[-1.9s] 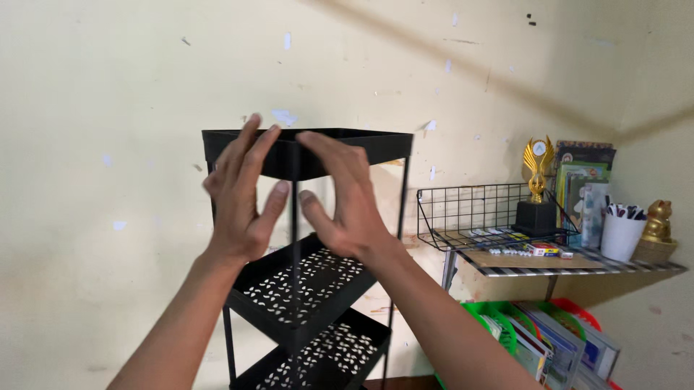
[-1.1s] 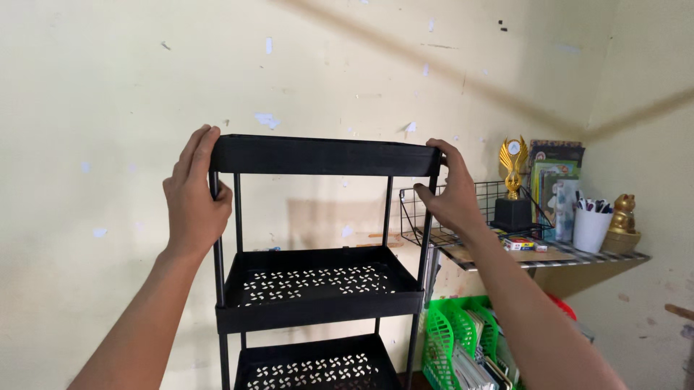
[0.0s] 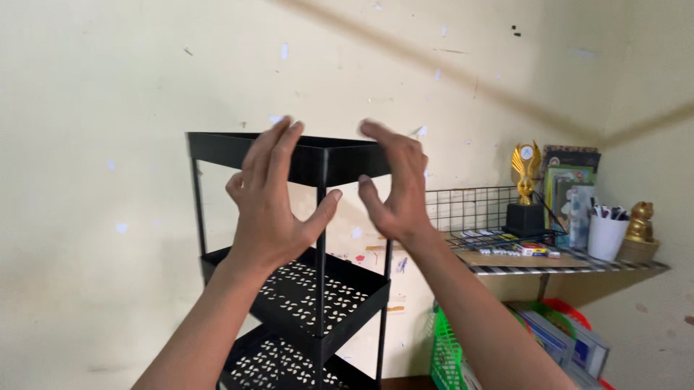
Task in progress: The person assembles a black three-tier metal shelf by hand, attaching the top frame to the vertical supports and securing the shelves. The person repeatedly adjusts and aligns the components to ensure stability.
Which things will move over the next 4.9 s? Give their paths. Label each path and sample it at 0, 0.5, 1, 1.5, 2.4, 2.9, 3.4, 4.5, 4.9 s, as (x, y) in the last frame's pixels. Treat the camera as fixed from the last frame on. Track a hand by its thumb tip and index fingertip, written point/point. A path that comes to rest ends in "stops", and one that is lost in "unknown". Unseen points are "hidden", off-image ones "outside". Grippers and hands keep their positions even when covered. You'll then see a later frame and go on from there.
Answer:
black tiered shelf cart: (296, 282) (319, 277) (313, 284) (316, 281) (296, 275) (306, 274) (306, 271) (309, 278) (309, 278)
left hand: (332, 197)/(298, 133) (328, 215)/(301, 132) (266, 195)/(253, 129) (260, 197)/(258, 138) (239, 192)/(220, 129) (214, 186)/(207, 125) (213, 187)/(194, 143) (361, 324)/(354, 284) (365, 300)/(365, 284)
right hand: (365, 185)/(368, 129) (370, 201)/(380, 146) (373, 196)/(388, 138) (385, 184)/(394, 143) (395, 188)/(417, 141) (408, 188)/(414, 141) (406, 191)/(419, 145) (372, 313)/(368, 284) (379, 307)/(371, 285)

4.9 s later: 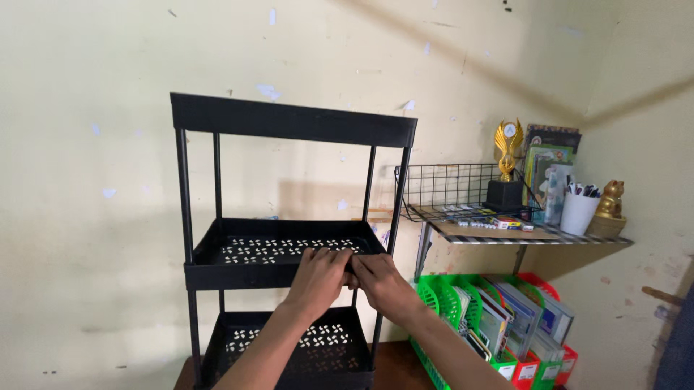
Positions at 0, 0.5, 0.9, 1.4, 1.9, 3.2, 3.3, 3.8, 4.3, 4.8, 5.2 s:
small black clip-on hook: (350, 266) (353, 269) (355, 261) (348, 256) (275, 144) (262, 111) (261, 109) (261, 108) (266, 108) (268, 112) (260, 115)
left hand: (345, 275)/(346, 260) (337, 278)/(344, 254) (334, 279)/(349, 249) (340, 263)/(348, 240) (265, 158)/(266, 130) (266, 128)/(256, 104) (267, 135)/(255, 112) (265, 124)/(254, 99) (272, 146)/(258, 91) (269, 137)/(256, 86) (261, 245)/(253, 218)
right hand: (359, 281)/(351, 260) (360, 281)/(349, 263) (364, 278)/(353, 264) (347, 257)/(349, 245) (274, 152)/(280, 134) (272, 107)/(267, 101) (271, 109)/(267, 104) (271, 101)/(269, 100) (266, 104)/(264, 98) (273, 104)/(265, 89) (266, 219)/(260, 205)

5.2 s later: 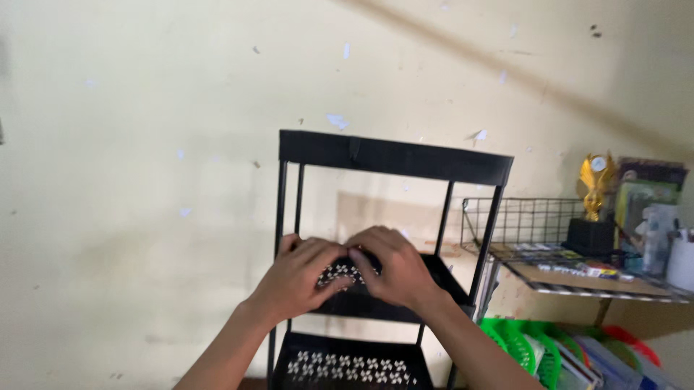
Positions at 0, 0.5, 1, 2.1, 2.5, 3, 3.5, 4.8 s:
small black clip-on hook: hidden hidden (338, 292) (340, 294) (342, 292) (341, 285) (376, 264) (438, 148)
left hand: (347, 279)/(341, 250) (327, 311)/(328, 280) (332, 309)/(334, 285) (323, 306)/(333, 281) (323, 301)/(333, 280) (334, 301)/(335, 273) (363, 280)/(372, 247) (440, 171)/(437, 133)
right hand: (355, 252)/(350, 238) (335, 315)/(334, 277) (340, 311)/(343, 286) (338, 312)/(341, 283) (341, 306)/(338, 282) (343, 306)/(339, 273) (378, 285)/(376, 253) (450, 143)/(449, 136)

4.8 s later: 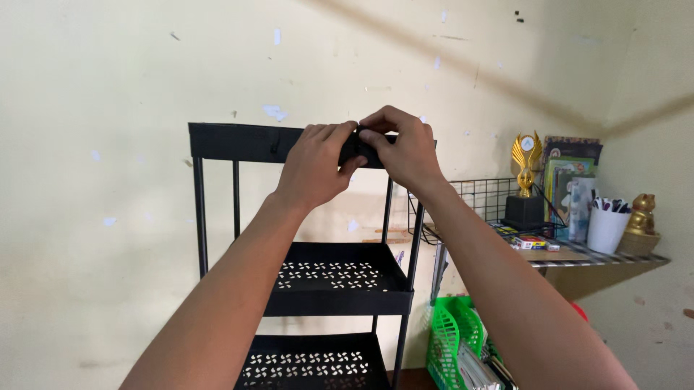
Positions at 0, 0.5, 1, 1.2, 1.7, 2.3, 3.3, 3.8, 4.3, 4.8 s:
small black clip-on hook: (359, 139) (358, 143) (362, 146) (363, 149) (281, 129) stops
left hand: (361, 161)/(354, 123) (366, 165)/(356, 127) (362, 173)/(352, 132) (364, 173)/(355, 131) (247, 190)/(214, 115) (199, 179)/(189, 122) (333, 207)/(304, 131) (280, 183)/(283, 119) (253, 173)/(262, 119) (250, 168)/(256, 123)
right hand: (367, 133)/(366, 126) (362, 143)/(364, 136) (375, 146)/(359, 132) (377, 151)/(362, 135) (385, 191)/(416, 128) (411, 183)/(425, 136) (389, 194)/(383, 142) (378, 188)/(408, 123) (388, 173)/(395, 126) (383, 171)/(393, 128)

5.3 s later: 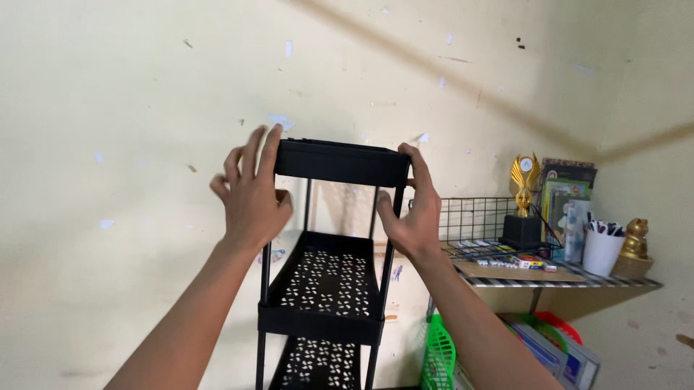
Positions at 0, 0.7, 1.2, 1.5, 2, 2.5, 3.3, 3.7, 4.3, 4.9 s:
left hand: (279, 196)/(275, 132) (269, 204)/(257, 136) (245, 188)/(248, 145) (234, 192)/(230, 138) (237, 217)/(224, 169) (239, 225)/(228, 212) (253, 324)/(242, 281) (243, 320)/(240, 285) (234, 225)/(249, 232) (232, 218)/(245, 239)
right hand: (387, 195)/(403, 146) (423, 199)/(437, 151) (435, 190)/(450, 157) (429, 197)/(441, 154) (423, 215)/(450, 169) (431, 227)/(436, 217) (397, 333)/(417, 293) (405, 324)/(415, 294) (429, 232)/(428, 255) (425, 233)/(428, 255)

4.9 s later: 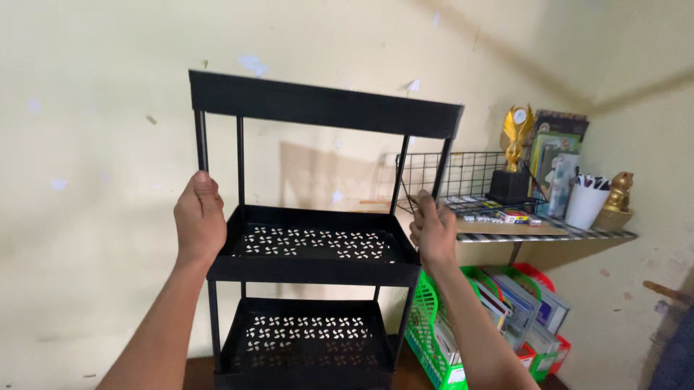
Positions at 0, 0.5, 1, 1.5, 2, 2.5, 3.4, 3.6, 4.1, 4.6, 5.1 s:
black tiered shelf cart: (314, 247) (324, 251) (340, 260) (341, 261) (325, 271) (323, 268) (319, 260) (322, 258) (330, 271) stops
left hand: (201, 170)/(218, 195) (330, 218)/(325, 199) (290, 197)/(298, 217) (269, 196)/(292, 226) (245, 189)/(263, 210) (255, 207)/(253, 199) (199, 183)/(219, 204) (232, 203)/(197, 165) (397, 218)/(389, 190) (281, 211)/(301, 233) (253, 186)/(266, 222)
right hand: (423, 190)/(426, 214) (382, 214)/(374, 223) (417, 198)/(435, 186) (443, 192)/(425, 224) (402, 200)/(380, 219) (391, 220)/(409, 194) (449, 182)/(434, 208) (446, 187)/(424, 205) (393, 207)/(387, 188) (413, 165)/(400, 185) (417, 174)/(402, 201)

